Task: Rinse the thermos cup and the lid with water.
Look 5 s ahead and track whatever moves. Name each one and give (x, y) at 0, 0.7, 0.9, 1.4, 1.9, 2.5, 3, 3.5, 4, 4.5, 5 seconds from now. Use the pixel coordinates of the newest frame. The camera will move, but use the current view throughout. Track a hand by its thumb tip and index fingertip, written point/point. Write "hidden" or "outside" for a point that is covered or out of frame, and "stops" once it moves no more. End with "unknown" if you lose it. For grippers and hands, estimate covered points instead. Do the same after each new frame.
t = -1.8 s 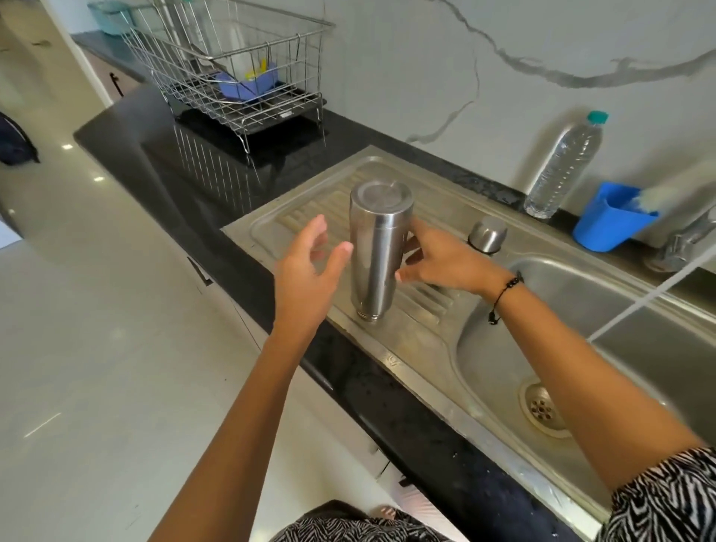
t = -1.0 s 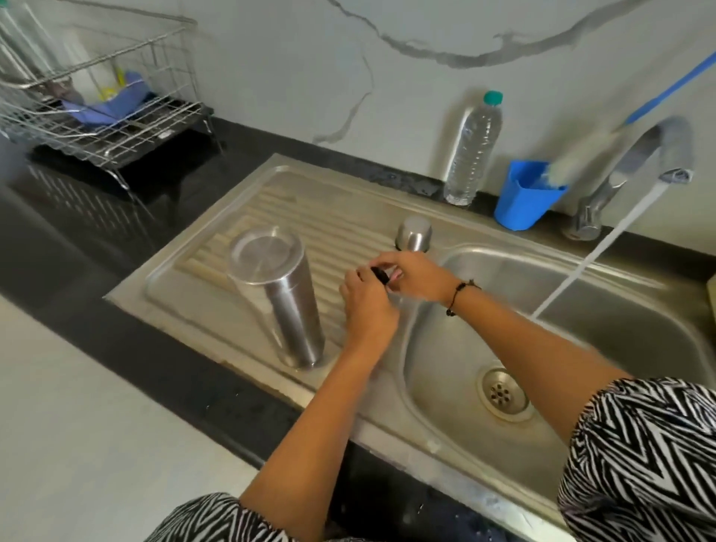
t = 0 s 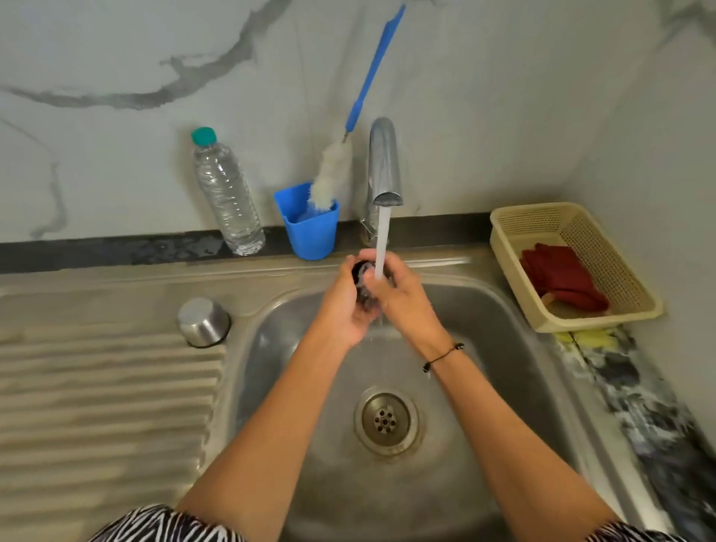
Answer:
black thermos stopper lid: (366, 280) (360, 290) (359, 295) (355, 299) (363, 279) (369, 265) (376, 262) (360, 269) (354, 281) (364, 284) (372, 291)
left hand: (357, 257)/(382, 261) (360, 272)/(379, 271) (354, 272)/(374, 268) (354, 267)/(370, 273) (343, 245)/(351, 256) (361, 242)/(357, 238) (358, 223)/(370, 265) (340, 234)/(358, 273) (346, 250)/(357, 272) (342, 256)/(371, 280) (353, 250)/(375, 264)
right hand: (364, 274)/(356, 256) (364, 275)/(356, 275) (375, 262)/(355, 270) (363, 264)/(347, 273) (374, 243)/(368, 261) (369, 260)/(361, 268) (398, 224)/(389, 253) (369, 246)/(369, 266) (359, 280)/(354, 265) (360, 288)/(368, 258) (368, 237)/(373, 261)

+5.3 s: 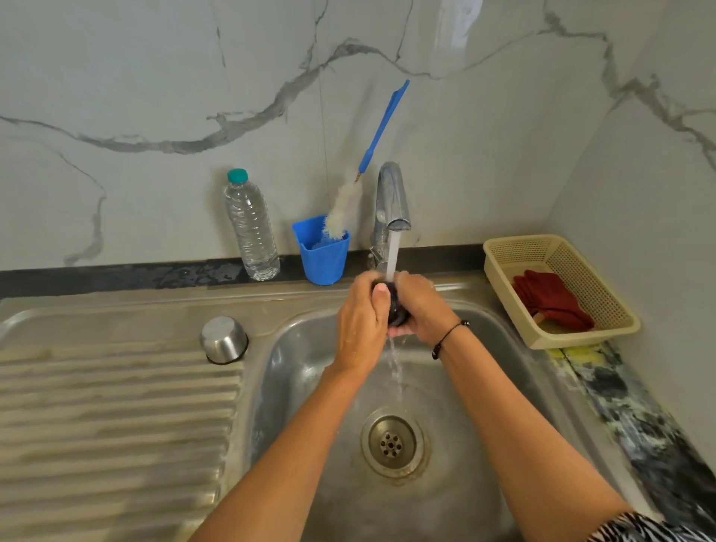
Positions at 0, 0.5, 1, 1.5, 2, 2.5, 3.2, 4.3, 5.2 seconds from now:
left hand: (379, 281)/(380, 273) (377, 260)/(385, 278) (376, 270)/(381, 284) (369, 263)/(374, 280) (373, 268)/(380, 286) (381, 265)/(377, 289) (377, 260)/(383, 280) (391, 296)/(383, 267) (389, 311)/(384, 275)
right hand: (389, 278)/(373, 290) (401, 270)/(387, 283) (397, 277)/(376, 287) (385, 280)/(372, 285) (388, 284)/(374, 290) (396, 282)/(378, 292) (399, 272)/(387, 274) (394, 277)/(396, 276) (375, 278)/(381, 284)

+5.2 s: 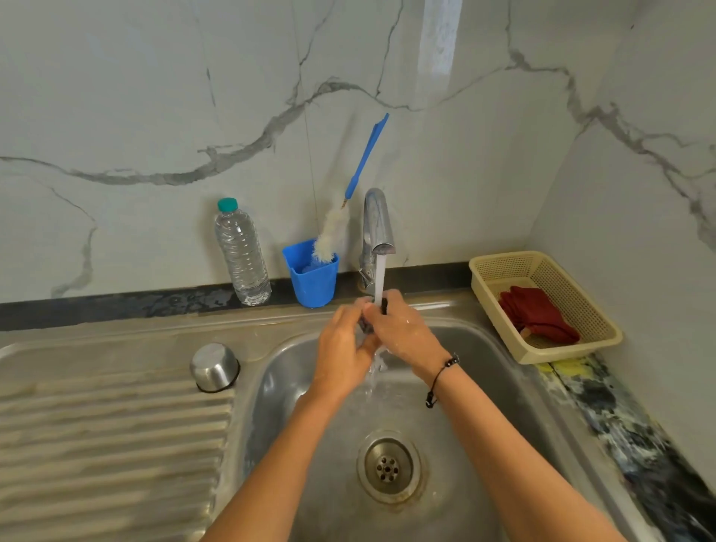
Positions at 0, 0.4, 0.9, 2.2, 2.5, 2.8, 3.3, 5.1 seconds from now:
black thermos stopper lid: (374, 315) (377, 318) (388, 318) (385, 365) (369, 347) (346, 333) (288, 444) (148, 469)
small steel thermos cup: (214, 367) (214, 367) (214, 367) (214, 367) (214, 367) (214, 367) (214, 367) (254, 343)
left hand: (379, 332)/(373, 297) (392, 325)/(373, 296) (389, 329)/(377, 305) (372, 371)/(366, 333) (354, 341)/(364, 341) (342, 342)/(335, 302) (286, 470)/(272, 430) (261, 340)/(240, 325)
right hand: (364, 300)/(370, 305) (380, 288)/(371, 307) (401, 301)/(376, 310) (383, 363)/(383, 362) (368, 367)/(367, 323) (370, 354)/(359, 315) (315, 458)/(295, 415) (315, 361)/(305, 343)

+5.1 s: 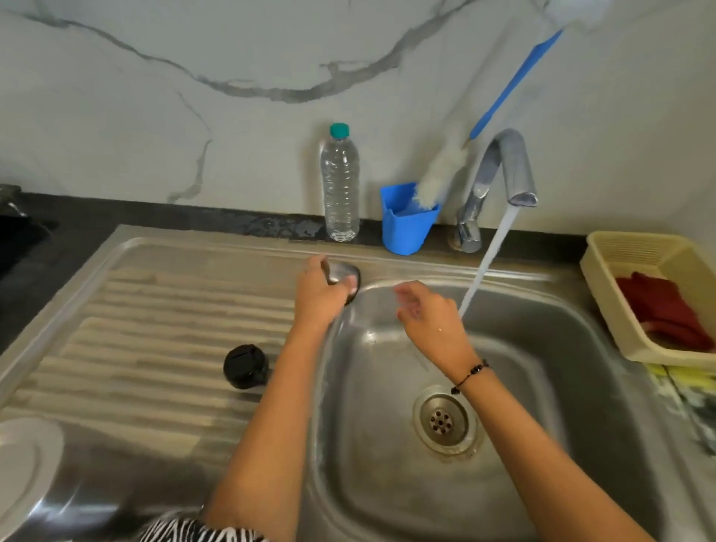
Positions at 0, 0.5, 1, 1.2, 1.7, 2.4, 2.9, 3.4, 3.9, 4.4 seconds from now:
small steel thermos cup: (342, 277) (475, 280) (462, 264) (461, 277) (466, 286) (463, 302) (468, 298) (452, 306) (452, 301) (454, 320)
left hand: (351, 276)/(331, 258) (469, 252)/(485, 270) (453, 238)/(456, 250) (456, 252)/(463, 269) (465, 262)/(473, 287) (461, 279)/(477, 290) (460, 277)/(473, 282) (453, 288)/(469, 295) (446, 281)/(464, 288) (447, 304)/(464, 310)
right hand: (404, 307)/(395, 287) (479, 324)/(457, 297) (466, 293)/(445, 289) (470, 309)/(453, 297) (473, 320)/(461, 310) (472, 321)/(458, 309) (470, 309)/(458, 307) (467, 323)/(456, 313) (471, 331)/(445, 318) (473, 352)/(445, 322)

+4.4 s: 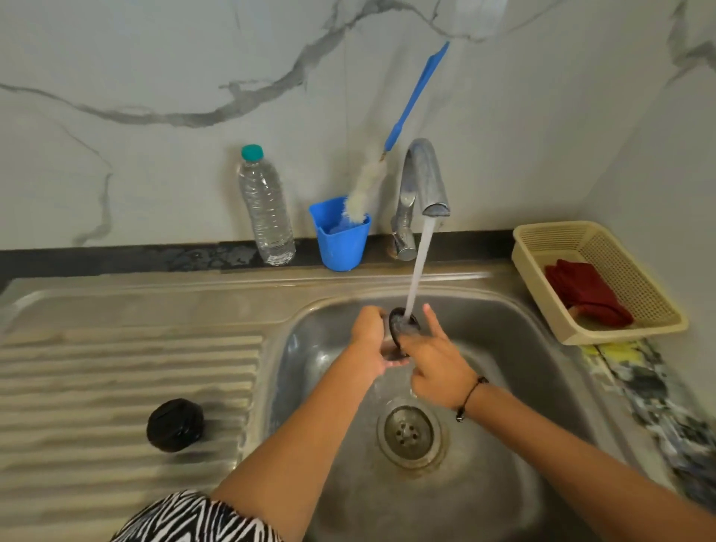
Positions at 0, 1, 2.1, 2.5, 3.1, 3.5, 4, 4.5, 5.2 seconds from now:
small steel thermos cup: (398, 333) (398, 339) (410, 297) (403, 309) (410, 304) (425, 293) (434, 285) (398, 268) (415, 296)
left hand: (390, 318)/(407, 322) (383, 319)/(392, 321) (394, 296)/(407, 302) (387, 298)/(402, 301) (409, 279)/(410, 272) (408, 257)/(421, 270) (423, 262)/(420, 275) (387, 307)/(405, 310) (417, 271)/(427, 283)
right hand: (420, 364)/(390, 336) (398, 375)/(373, 345) (415, 326)/(408, 325) (405, 332)/(396, 335) (420, 278)/(400, 286) (427, 269)/(417, 274) (455, 244)/(401, 264) (416, 243)/(407, 247) (428, 272)/(422, 286)

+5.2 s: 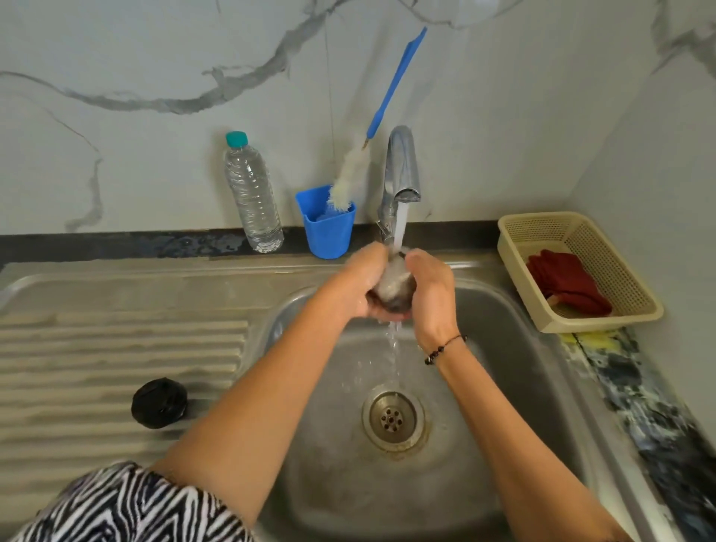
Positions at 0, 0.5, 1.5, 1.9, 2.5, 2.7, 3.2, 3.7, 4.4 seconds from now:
small steel thermos cup: (394, 282) (411, 274) (413, 271) (407, 269) (382, 265) (408, 257) (399, 271) (386, 264) (381, 280)
left hand: (397, 257)/(406, 270) (404, 261)/(409, 245) (410, 229)/(391, 252) (398, 240)/(398, 251) (388, 239)/(396, 255) (402, 232)/(404, 232) (378, 230)/(402, 235) (374, 246)/(384, 251) (374, 263)/(390, 253)
right hand: (407, 259)/(398, 271) (404, 242)/(385, 244) (425, 253)/(404, 250) (405, 265)/(385, 251) (392, 270)/(377, 285) (402, 271)/(396, 274) (411, 269)/(383, 259) (400, 237)/(394, 237) (377, 270)/(368, 265)

